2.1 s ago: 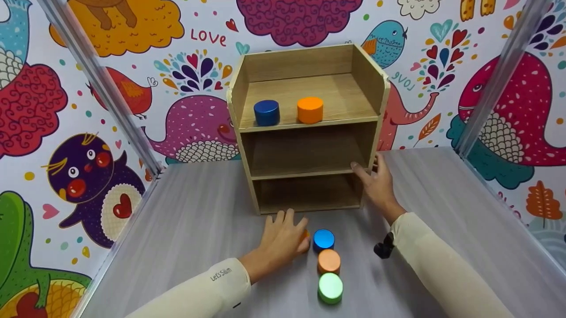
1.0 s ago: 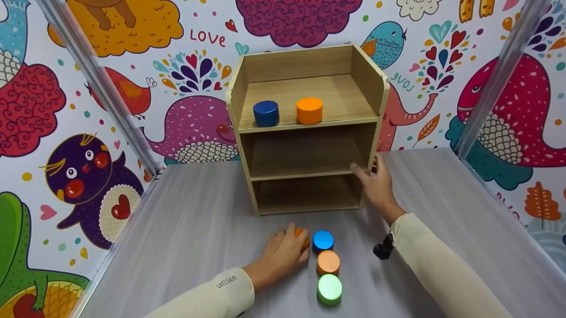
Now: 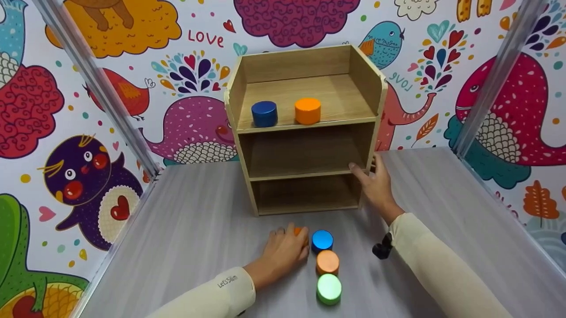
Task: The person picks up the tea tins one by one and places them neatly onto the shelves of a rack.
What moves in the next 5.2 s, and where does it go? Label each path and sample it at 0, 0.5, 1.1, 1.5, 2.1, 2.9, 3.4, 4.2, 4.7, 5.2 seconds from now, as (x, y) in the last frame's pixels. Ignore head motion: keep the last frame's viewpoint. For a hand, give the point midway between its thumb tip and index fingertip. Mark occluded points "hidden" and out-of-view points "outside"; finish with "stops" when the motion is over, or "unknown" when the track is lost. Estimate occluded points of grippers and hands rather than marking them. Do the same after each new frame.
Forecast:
orange tea tin: (299, 235) (300, 230) (305, 209) (312, 200) (325, 178) (336, 151) (343, 134) (348, 100) (347, 89) (350, 98)
left hand: (305, 243) (306, 234) (313, 214) (321, 204) (334, 182) (347, 155) (354, 135) (360, 101) (359, 88) (361, 96)

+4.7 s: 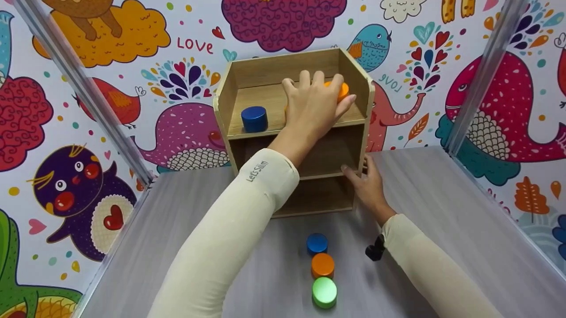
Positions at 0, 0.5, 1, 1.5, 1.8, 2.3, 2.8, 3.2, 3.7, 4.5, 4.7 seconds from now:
orange tea tin: (336, 92) (339, 101) (338, 106) stops
left hand: (347, 91) (349, 99) (349, 105) (349, 105) (351, 106) (354, 126) (337, 188) (323, 234) (319, 245) stops

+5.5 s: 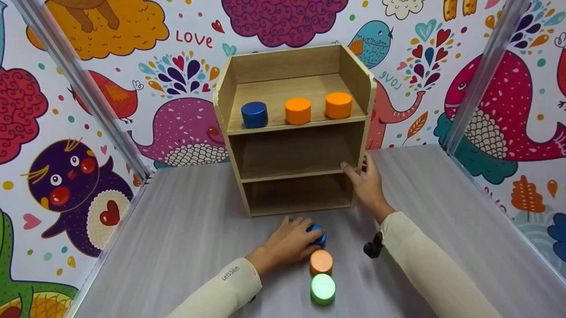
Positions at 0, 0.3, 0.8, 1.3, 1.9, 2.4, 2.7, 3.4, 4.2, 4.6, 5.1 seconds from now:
blue tea tin: (316, 236) (315, 234) (311, 228) (298, 217) (283, 208) (273, 198) (268, 193) (261, 178) (262, 170) stops
left hand: (321, 246) (321, 244) (316, 237) (305, 224) (290, 215) (279, 206) (275, 200) (268, 183) (269, 173) stops

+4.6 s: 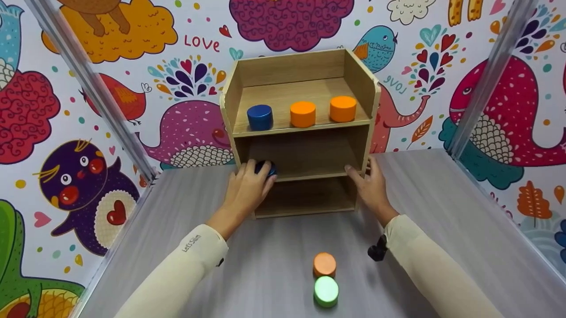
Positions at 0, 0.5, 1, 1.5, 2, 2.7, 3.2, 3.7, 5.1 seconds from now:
orange tea tin: (325, 265) (325, 265) (325, 265) (325, 265) (325, 265) (325, 265) (325, 265) (325, 265) (310, 255)
left hand: (272, 173) (271, 171) (271, 171) (269, 174) (295, 197) (337, 279) (342, 289) (341, 287) (318, 266)

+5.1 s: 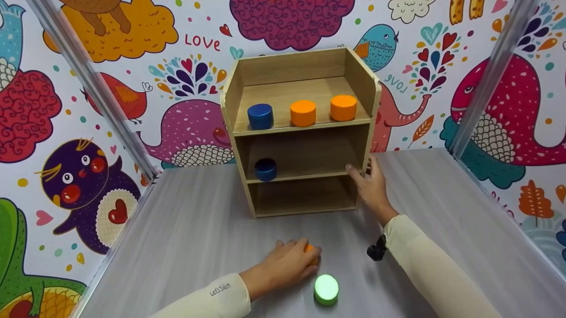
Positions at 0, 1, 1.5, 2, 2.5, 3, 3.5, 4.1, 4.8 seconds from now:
orange tea tin: (310, 254) (312, 231) (311, 207) (310, 188) (311, 174) (310, 166) stops
left hand: (318, 265) (320, 240) (321, 215) (321, 194) (323, 179) (321, 171) (319, 170) (319, 169) (312, 170)

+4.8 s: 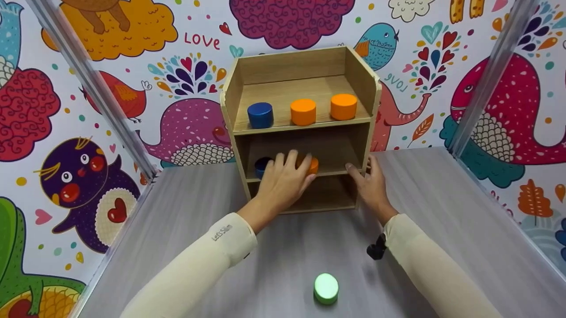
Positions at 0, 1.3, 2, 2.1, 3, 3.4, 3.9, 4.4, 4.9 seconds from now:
green tea tin: (325, 288) (325, 288) (327, 285) (327, 282) (341, 235) (345, 206) (339, 184) (336, 174) (332, 168)
left hand: (312, 169) (338, 286) (334, 296) (335, 293) (350, 242) (353, 213) (347, 190) (342, 179) (338, 172)

